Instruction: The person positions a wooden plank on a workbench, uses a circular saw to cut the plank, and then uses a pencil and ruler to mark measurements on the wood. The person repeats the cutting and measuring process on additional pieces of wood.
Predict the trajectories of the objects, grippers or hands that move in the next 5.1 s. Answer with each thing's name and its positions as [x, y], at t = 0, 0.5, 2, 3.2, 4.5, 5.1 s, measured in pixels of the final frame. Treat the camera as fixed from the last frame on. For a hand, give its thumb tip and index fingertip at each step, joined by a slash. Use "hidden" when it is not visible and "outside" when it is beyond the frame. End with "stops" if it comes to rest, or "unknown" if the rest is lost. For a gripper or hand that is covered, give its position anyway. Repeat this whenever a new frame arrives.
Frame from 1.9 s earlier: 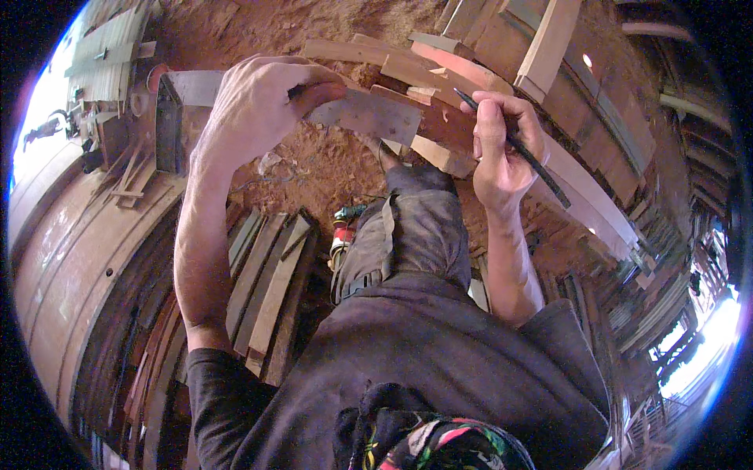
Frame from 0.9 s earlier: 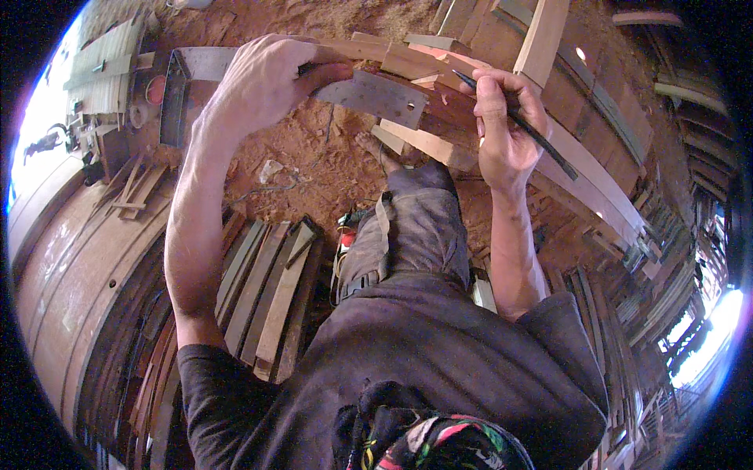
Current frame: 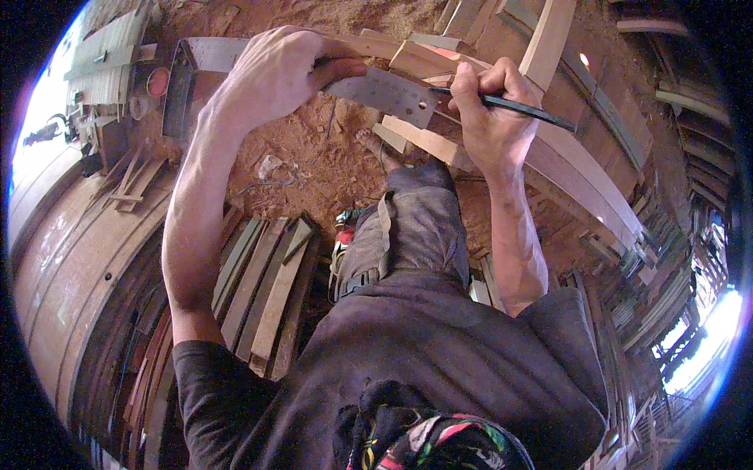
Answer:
metal try square: [341, 86] [338, 93] [565, 365] [636, 243] [630, 246] [658, 257]
left hand: [357, 69]/[346, 53] [348, 76]/[336, 65] [501, 321]/[490, 317] [591, 289]/[592, 274] [613, 267]/[629, 253] [592, 221]/[620, 190]
right hand: [456, 66]/[479, 97] [458, 65]/[481, 95] [506, 323]/[530, 300] [628, 253]/[627, 258] [622, 276]/[622, 276] [588, 274]/[590, 273]

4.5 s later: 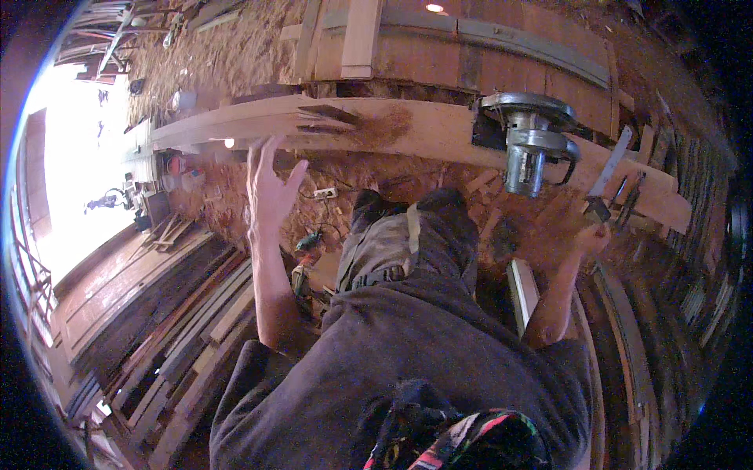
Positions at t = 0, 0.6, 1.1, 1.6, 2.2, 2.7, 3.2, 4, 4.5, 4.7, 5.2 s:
thick wooden plank with notched ends: [241, 125] [246, 127] [256, 127] [255, 125] [253, 125] [251, 122] [255, 120] [268, 125] [246, 106] [232, 94] [234, 113]
triangular wooden jig board: hidden hidden hidden hidden hidden hidden hidden [366, 270] [377, 265] [371, 258] [371, 248]
left hand: [303, 163]/[281, 133] [283, 139]/[280, 91] [274, 139]/[279, 94] [273, 138]/[277, 98] [271, 143]/[276, 99] [272, 141]/[275, 99] [268, 134]/[267, 93] [280, 105]/[291, 82] [241, 65]/[251, 37] [229, 42]/[240, 13] [240, 64]/[241, 39]
right hand: [602, 222]/[606, 223] [434, 217]/[443, 214] [304, 131]/[316, 116] [317, 111]/[325, 112] [365, 64]/[356, 66] [358, 53]/[349, 66] [359, 73]/[349, 73] [348, 299]/[345, 303] [342, 266]/[341, 271] [335, 261]/[334, 266] [357, 255]/[362, 259]

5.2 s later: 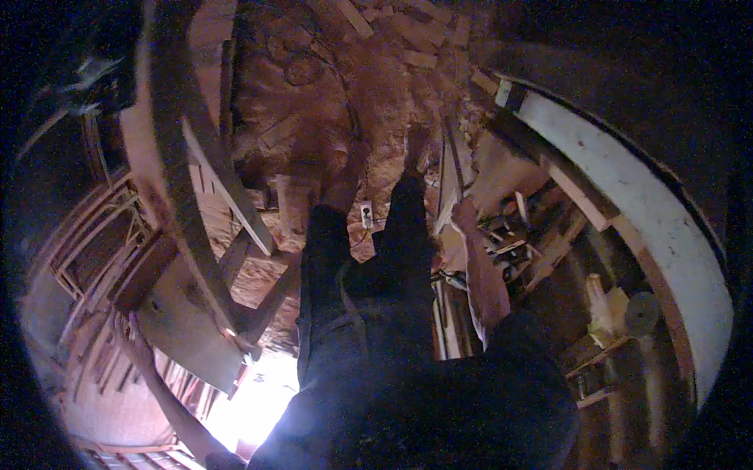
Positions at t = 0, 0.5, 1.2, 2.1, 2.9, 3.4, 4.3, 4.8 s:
thick wooden plank with notched ends: [179, 323] [155, 313] [121, 290] stops
triangular wooden jig board: [452, 182] [467, 90] [153, 318] [163, 302] [182, 294] stops
left hand: [130, 316]/[119, 308] [149, 280]/[134, 273] [177, 366]/[164, 353] [184, 340]/[187, 340] stops
right hand: [458, 202]/[467, 198] [526, 196]/[533, 181] [213, 375]/[201, 347] [203, 356]/[203, 339] [156, 264]/[130, 260] [152, 258]/[129, 256] [97, 223]/[112, 226] [88, 202]/[106, 206]

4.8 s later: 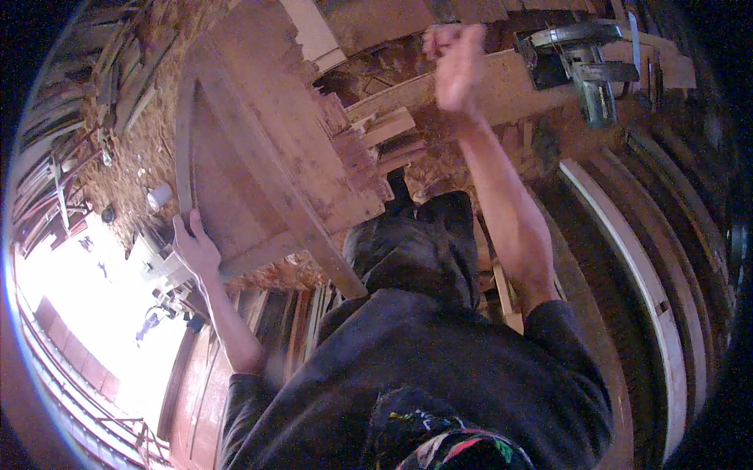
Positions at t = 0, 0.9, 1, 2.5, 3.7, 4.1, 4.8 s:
triangular wooden jig board: [273, 153] [286, 157] [286, 155] [281, 142] [277, 160] [249, 251] [277, 306]
handheld circular saw: [581, 65] [581, 65] [581, 65] [619, 196] [530, 406] outside outside
left hand: [192, 209]/[187, 214] [195, 214]/[183, 218] [194, 215]/[182, 218] [194, 194]/[180, 192] [187, 207]/[173, 198] [163, 284]/[154, 250] [191, 306]/[179, 268]
right hand: [469, 31]/[433, 40] [534, 93]/[524, 102] [553, 105]/[544, 111] [639, 211]/[641, 196] [556, 419]/[578, 396] outside outside

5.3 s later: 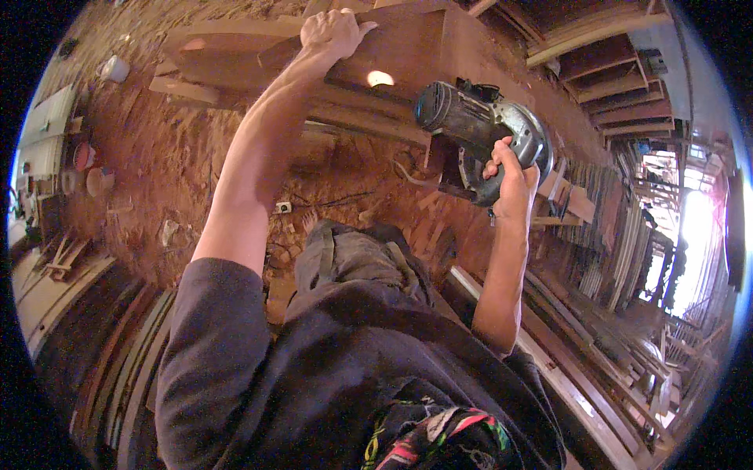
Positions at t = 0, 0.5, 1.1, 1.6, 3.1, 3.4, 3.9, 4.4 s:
triangular wooden jig board: [412, 53] [387, 81] [385, 101] [382, 124] [172, 410] [165, 378] [207, 168] [176, 170]
handheld circular saw: [485, 135] [479, 139] [479, 142] [479, 142] outside outside [599, 345] [593, 287]
left hand: [377, 24]/[343, 20] [362, 42]/[326, 38] [359, 64]/[325, 54] [352, 89]/[320, 73] [109, 384]/[92, 345] [73, 344]/[64, 296] [64, 159]/[64, 126] unknown
right hand: [499, 141]/[501, 140] [488, 152]/[492, 147] [488, 155]/[493, 149] [488, 152]/[492, 145] outside unknown

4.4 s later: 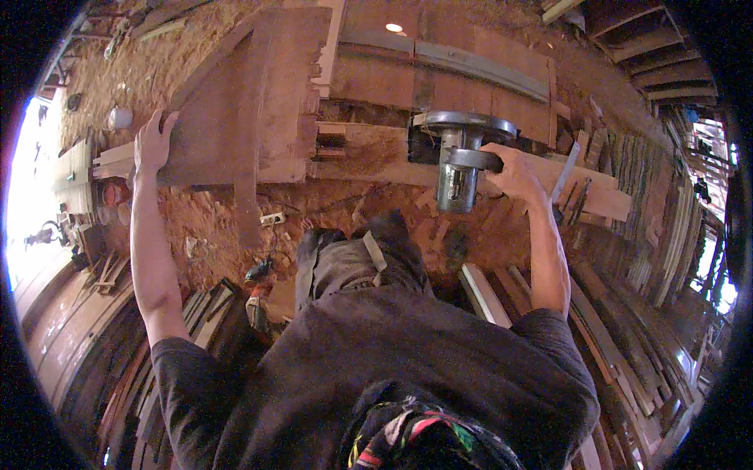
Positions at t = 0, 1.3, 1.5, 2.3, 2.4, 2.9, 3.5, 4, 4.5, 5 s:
thick wooden plank with notched ends: [120, 160] [120, 160] [120, 160] [120, 160] [120, 160] [120, 160] [292, 137] [302, 146] [393, 88] [375, 134]
triangular wooden jig board: [245, 112] [313, 119] [323, 115] [462, 194] [497, 232] [467, 274] [451, 274] [466, 261] [450, 279] [448, 284]
handheld circular saw: [461, 153] [477, 147] stops
left hand: [174, 115]/[158, 108] [261, 106]/[240, 104] [270, 102]/[249, 96] [206, 149]/[193, 152] [218, 155]/[204, 162] [251, 107]/[238, 118] [244, 120]/[227, 131] [248, 123]/[220, 125] [407, 89]/[392, 33] [400, 160]/[417, 136]
right hand: [488, 173]/[482, 150] [447, 175]/[442, 165] [375, 198]/[367, 190] [447, 270]/[440, 260] [459, 300]/[457, 292] [452, 279]/[450, 281] [449, 277]/[450, 279] [457, 261]/[455, 266] [453, 267]/[448, 271] [449, 266]/[444, 268]

